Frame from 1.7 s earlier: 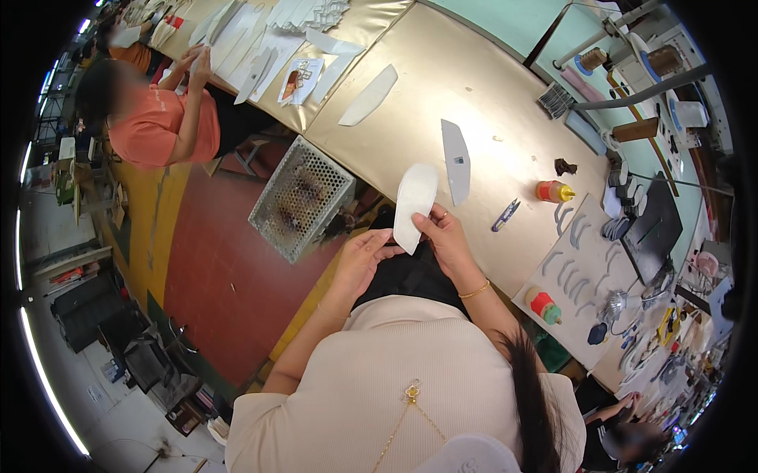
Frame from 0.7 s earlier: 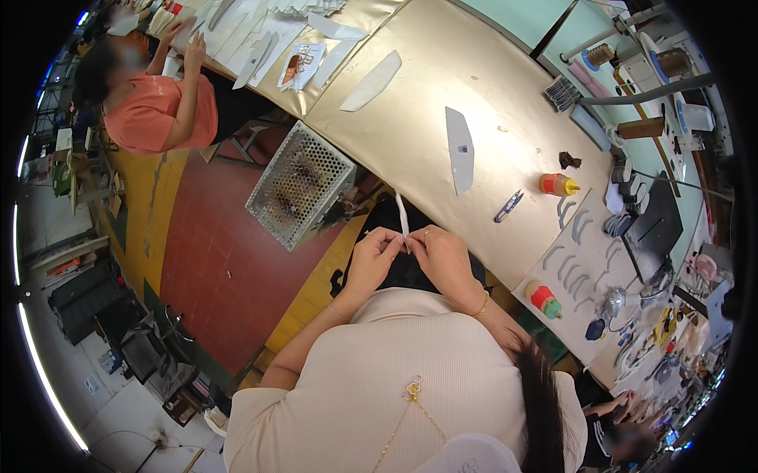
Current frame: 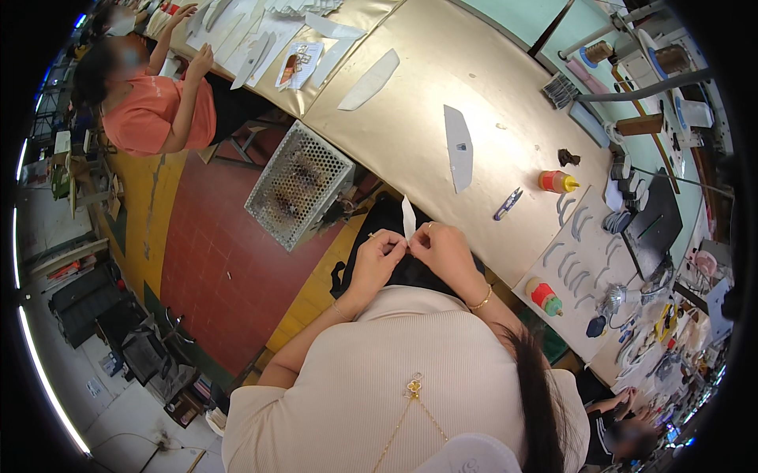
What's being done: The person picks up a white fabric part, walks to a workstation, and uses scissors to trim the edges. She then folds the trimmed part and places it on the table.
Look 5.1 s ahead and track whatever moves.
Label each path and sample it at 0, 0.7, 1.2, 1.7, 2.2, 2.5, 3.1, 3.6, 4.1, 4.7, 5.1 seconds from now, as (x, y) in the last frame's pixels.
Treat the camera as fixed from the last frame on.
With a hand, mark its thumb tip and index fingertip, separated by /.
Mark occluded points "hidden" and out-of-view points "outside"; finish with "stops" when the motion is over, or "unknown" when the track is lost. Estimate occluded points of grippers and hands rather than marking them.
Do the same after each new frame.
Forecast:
white fabric piece with gray patch: (409, 220) (407, 215) (421, 207) (421, 214) (413, 210) (423, 209) (426, 223) (415, 240) (436, 240) (426, 218) (424, 231)
light gray fabric piece with cutout: hidden hidden hidden hidden hidden hidden (411, 250) (405, 257) (396, 254) (399, 254) (401, 263)
left hand: (403, 242)/(403, 245) (405, 237)/(406, 237) (409, 241)/(407, 242) (408, 236)/(407, 241) (412, 236)/(412, 241) (411, 240)/(413, 241) (404, 250)/(403, 250) (412, 248)/(405, 255) (388, 255)/(385, 260) (405, 242)/(389, 249) (413, 263)/(405, 267)
right hand: (414, 243)/(420, 243) (418, 234)/(420, 235) (419, 240)/(422, 239) (423, 237)/(426, 236) (407, 239)/(432, 245) (408, 242)/(428, 247) (421, 252)/(433, 252) (416, 258)/(434, 254) (460, 251)/(462, 247) (412, 248)/(431, 239) (418, 260)/(432, 253)

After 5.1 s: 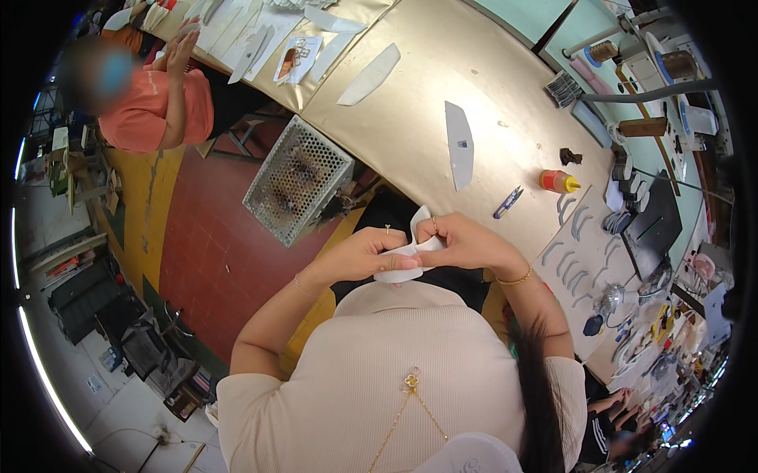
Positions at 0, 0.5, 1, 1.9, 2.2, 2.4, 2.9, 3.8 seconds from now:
white fabric piece with gray patch: (424, 232) (448, 232) (446, 232) (441, 242) (441, 247) stops
light gray fabric piece with cutout: (400, 264) (403, 242) (403, 243) (407, 250) stops
left hand: (412, 264)/(404, 267) (383, 249)/(387, 251) (383, 252)/(384, 256) (417, 249)/(412, 245) (415, 252)/(413, 248) stops
right hand: (417, 262)/(432, 254) (457, 241)/(473, 238) (466, 235)/(487, 226) (460, 248)/(483, 229) (461, 253)/(458, 224) (462, 252)/(449, 224) (460, 245)/(444, 229) (461, 246)/(442, 229)

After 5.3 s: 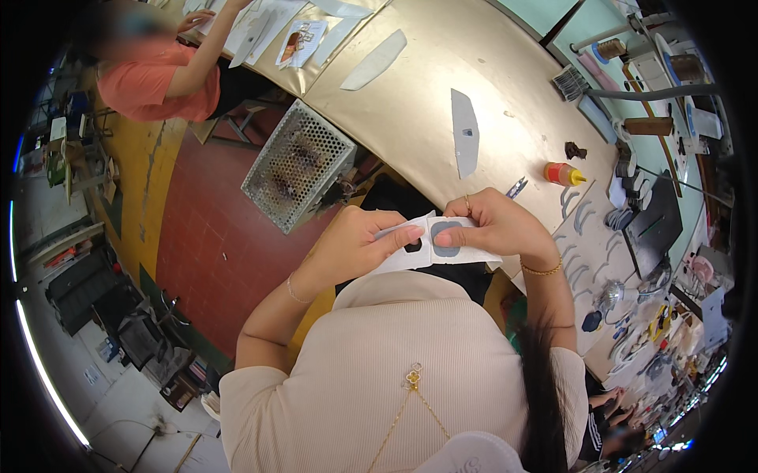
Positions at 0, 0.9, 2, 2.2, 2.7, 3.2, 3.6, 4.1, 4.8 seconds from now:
white fabric piece with gray patch: (447, 238) (375, 178) (404, 132) (404, 132) (434, 149) (434, 164) (438, 158) (457, 156) (461, 164)
light gray fabric piece with cutout: (409, 245) (346, 220) (412, 242) (414, 226) (445, 189) (462, 183) (495, 170) (502, 141) (499, 184)
gray fabric piece with inset emblem: (465, 132) (465, 132) (465, 132) (465, 132) (465, 132) (465, 131) (474, 124) (477, 115) (477, 116)
left hand: (419, 232)/(410, 239) (341, 223)/(347, 219) (408, 220)/(404, 212) (392, 202)/(387, 195) (428, 144)/(419, 122) (433, 163)/(426, 155) (438, 151)/(446, 141) (443, 150)/(470, 150) (458, 166)/(475, 146)
right hand: (437, 240)/(450, 238) (381, 177)/(372, 170) (415, 243)/(404, 224) (413, 229)/(407, 218) (424, 197)/(421, 189) (451, 180)/(455, 161) (491, 164)/(501, 145) (498, 134)/(498, 120) (495, 179)/(488, 173)

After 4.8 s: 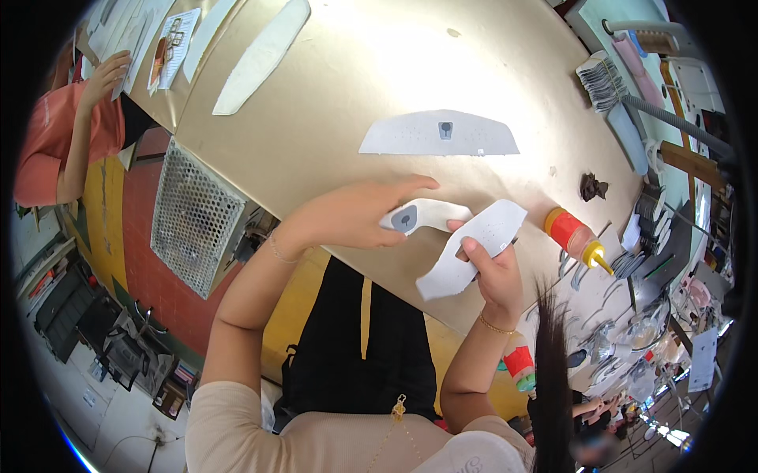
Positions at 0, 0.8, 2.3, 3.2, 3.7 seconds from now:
white fabric piece with gray patch: (410, 218) (412, 189) (411, 184) (414, 197) (415, 202)
light gray fabric piece with cutout: (471, 248) (504, 237) (405, 207) (444, 238) (436, 242)
left hand: (404, 225)/(435, 188) (394, 226)/(420, 202) (366, 218)/(350, 222) (405, 250)/(393, 256) (386, 251)/(381, 245)
right hand: (466, 243)/(456, 226) (504, 232)/(506, 210) (454, 209)/(462, 190) (466, 231)/(476, 228) (460, 242)/(472, 241)

